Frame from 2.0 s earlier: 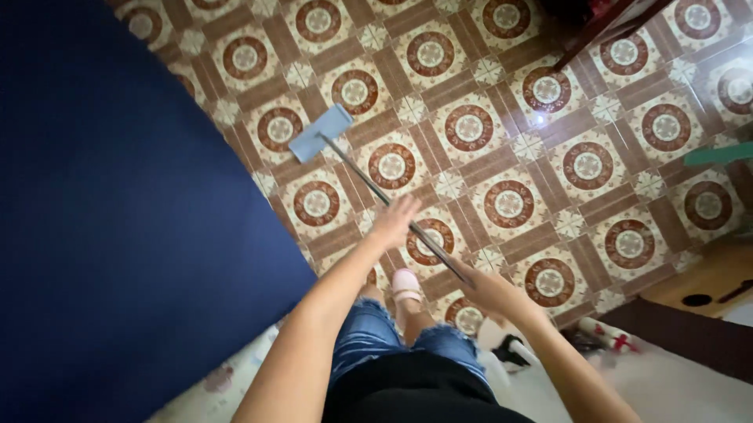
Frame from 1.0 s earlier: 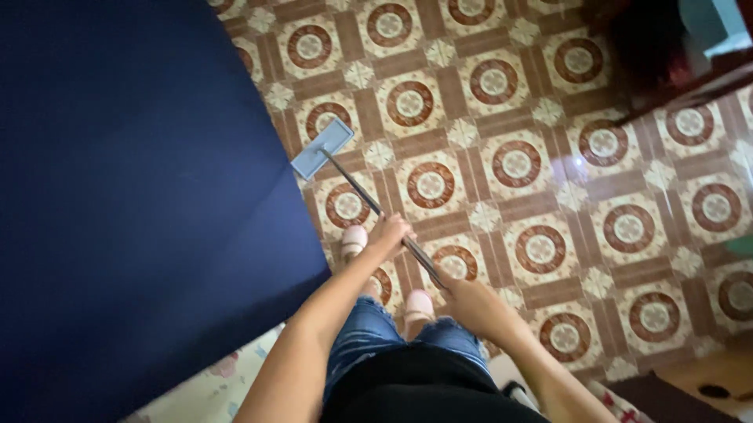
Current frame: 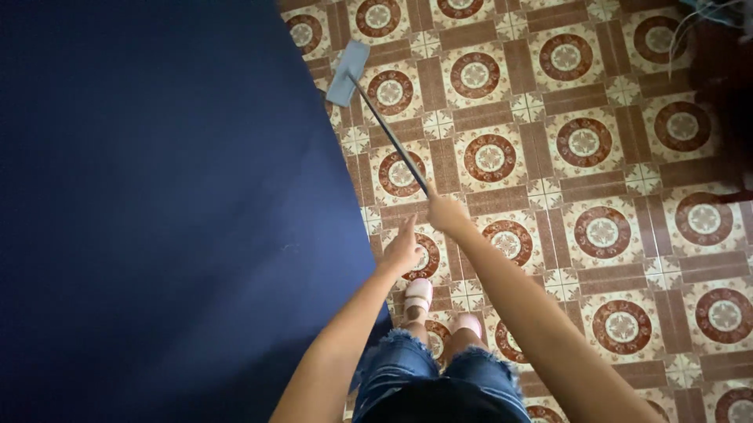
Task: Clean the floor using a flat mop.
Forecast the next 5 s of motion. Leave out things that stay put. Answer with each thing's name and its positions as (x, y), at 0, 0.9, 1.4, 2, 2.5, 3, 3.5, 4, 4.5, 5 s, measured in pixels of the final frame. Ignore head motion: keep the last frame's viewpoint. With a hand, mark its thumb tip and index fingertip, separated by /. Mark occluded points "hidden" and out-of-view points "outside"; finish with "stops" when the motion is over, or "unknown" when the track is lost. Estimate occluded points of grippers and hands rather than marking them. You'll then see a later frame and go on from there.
flat mop with blue-gray head and metal handle: (379, 119) (428, 147) (384, 50) outside (417, 28) (480, 113) (465, 78) outside outside (535, 110)
left hand: (423, 248)/(411, 211) (460, 234)/(459, 233) (406, 120)/(411, 99) (384, 100)/(380, 65) (430, 106)/(441, 79) (492, 206)/(510, 204) (464, 159)/(468, 152) (424, 64)/(430, 33) (446, 72)/(463, 45) (528, 185)/(552, 183)
right hand: (432, 210)/(430, 182) (486, 270)/(486, 250) (414, 134)/(415, 122) (397, 36)/(394, 32) (466, 125)/(464, 121) (543, 251)/(533, 244) (478, 184)/(491, 163) (451, 46)/(454, 34) (488, 68)/(493, 57) (567, 236)/(570, 226)

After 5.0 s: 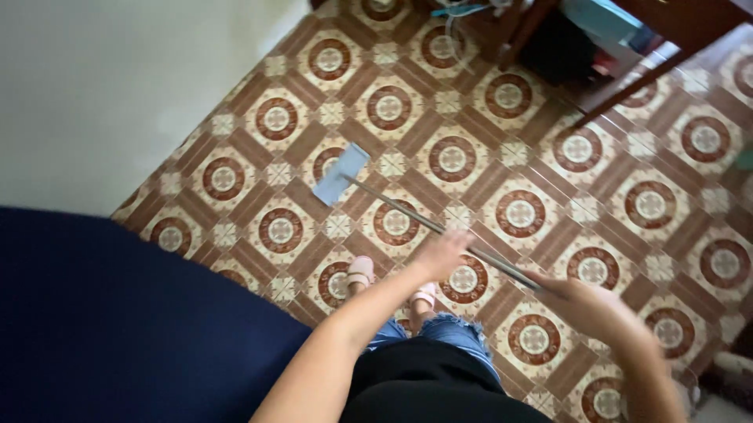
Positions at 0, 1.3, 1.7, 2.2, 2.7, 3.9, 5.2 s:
flat mop with blue-gray head and metal handle: (405, 210) (257, 90) (282, 93) (449, 152) (473, 148) (379, 62) (382, 41)
left hand: (459, 255)/(472, 236) (316, 150)/(298, 117) (343, 155)/(334, 132) (496, 195)/(516, 179) (528, 187)/(531, 189) (434, 116)/(446, 109) (413, 107)/(415, 102)
right hand: (534, 296)/(524, 277) (304, 127)/(308, 125) (355, 146)/(348, 132) (578, 219)/(563, 201) (624, 212)/(608, 202) (462, 119)/(450, 107) (434, 87)/(425, 85)

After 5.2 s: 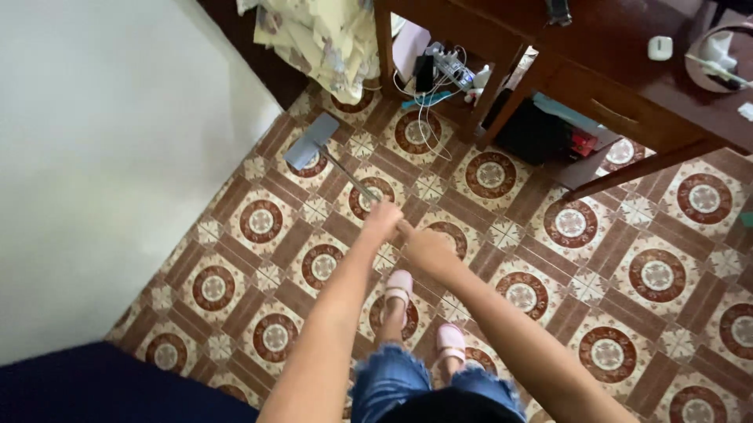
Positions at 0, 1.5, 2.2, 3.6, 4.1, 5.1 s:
flat mop with blue-gray head and metal handle: (351, 179) (404, 198) (328, 113) (331, 264) (318, 180) (282, 401)
left hand: (392, 230)/(393, 224) (459, 254)/(454, 255) (362, 192)/(355, 158) (358, 341)/(368, 344) (330, 227)/(342, 222) outside
right hand: (405, 241)/(397, 233) (489, 302)/(469, 264) (366, 165)/(363, 156) (349, 413)/(355, 368) (295, 257)/(312, 241) outside

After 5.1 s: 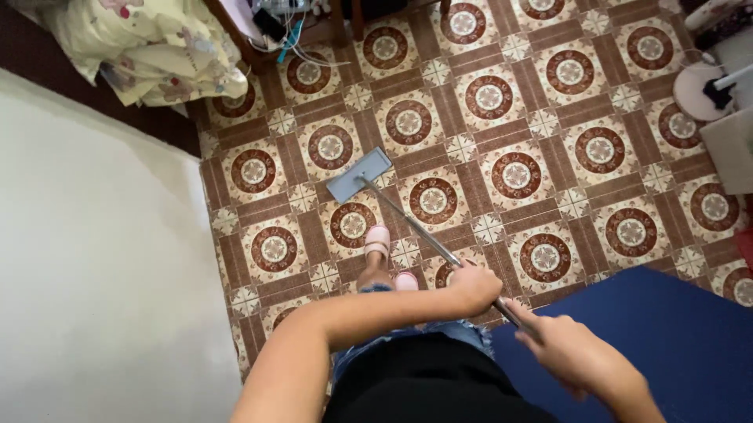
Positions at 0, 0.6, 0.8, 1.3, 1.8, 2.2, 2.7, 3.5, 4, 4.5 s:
flat mop with blue-gray head and metal handle: (407, 217) (339, 135) (312, 100) (318, 100) (423, 209) (437, 217) (378, 109) (395, 153) (455, 225) (420, 138)
left hand: (485, 291)/(480, 288) (384, 197)/(380, 196) (351, 164)/(350, 161) (354, 165)/(355, 166) (485, 296)/(480, 295) (491, 303)/(486, 302) (398, 178)/(397, 175) (422, 239)/(420, 240) (496, 311)/(491, 310) (442, 209)/(438, 211)
right hand: (519, 330)/(503, 295) (391, 216)/(380, 188) (351, 179)/(349, 152) (361, 184)/(355, 153) (524, 345)/(508, 306) (527, 345)/(516, 310) (407, 195)/(406, 173) (442, 270)/(437, 239) (536, 373)/(543, 334) (462, 243)/(465, 220)

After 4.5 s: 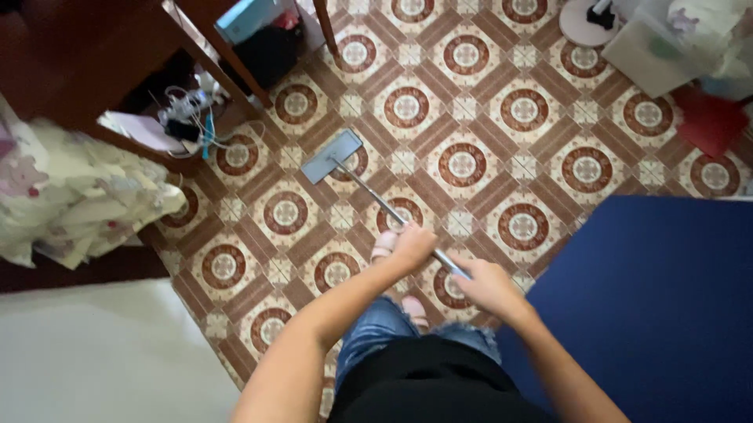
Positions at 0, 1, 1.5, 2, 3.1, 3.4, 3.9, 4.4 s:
flat mop with blue-gray head and metal handle: (374, 195) (333, 131) (433, 195) (454, 189) (353, 101) (415, 156) (455, 190) (393, 97)
left hand: (428, 243)/(426, 246) (374, 182)/(374, 183) (505, 255)/(499, 255) (522, 245)/(519, 246) (395, 153)/(393, 152) (483, 229)/(478, 225) (524, 258)/(519, 254) (427, 155)/(425, 152)
right hand: (455, 279)/(448, 254) (391, 195)/(388, 183) (555, 288)/(540, 265) (574, 270)/(560, 249) (411, 159)/(407, 146) (515, 246)/(507, 227) (572, 288)/(559, 265) (450, 165)/(451, 156)

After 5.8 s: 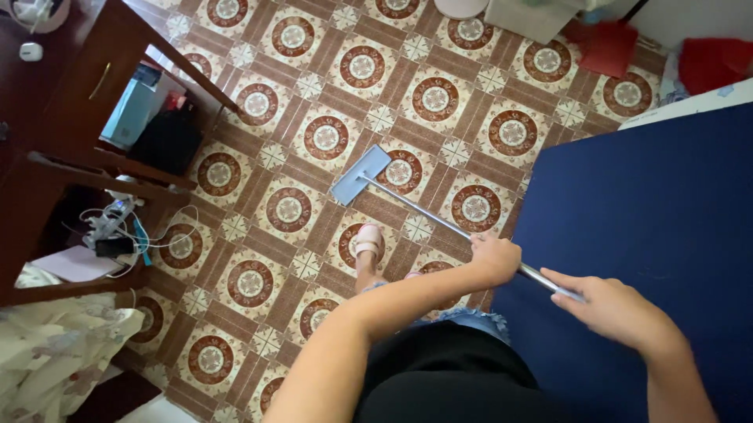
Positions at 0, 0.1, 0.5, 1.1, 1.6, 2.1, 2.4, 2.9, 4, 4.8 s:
flat mop with blue-gray head and metal handle: (419, 209) (418, 204) (355, 138) (278, 34) (288, 77) (329, 176) (332, 179) (263, 74) (246, 73) (279, 86)
left hand: (508, 261)/(505, 256) (502, 252)/(497, 249) (412, 180)/(419, 170) (344, 114)/(326, 78) (337, 150)/(334, 112) (381, 241)/(388, 231) (382, 246)/(393, 235) (289, 150)/(300, 108) (273, 147)/(292, 127) (291, 160)/(306, 139)
right hand: (556, 298)/(546, 274) (547, 287)/(534, 267) (433, 194)/(426, 183) (332, 79)/(331, 76) (360, 139)/(353, 125) (392, 280)/(394, 252) (383, 297)/(391, 260) (296, 149)/(302, 140) (261, 171)/(277, 152) (261, 179)/(272, 173)

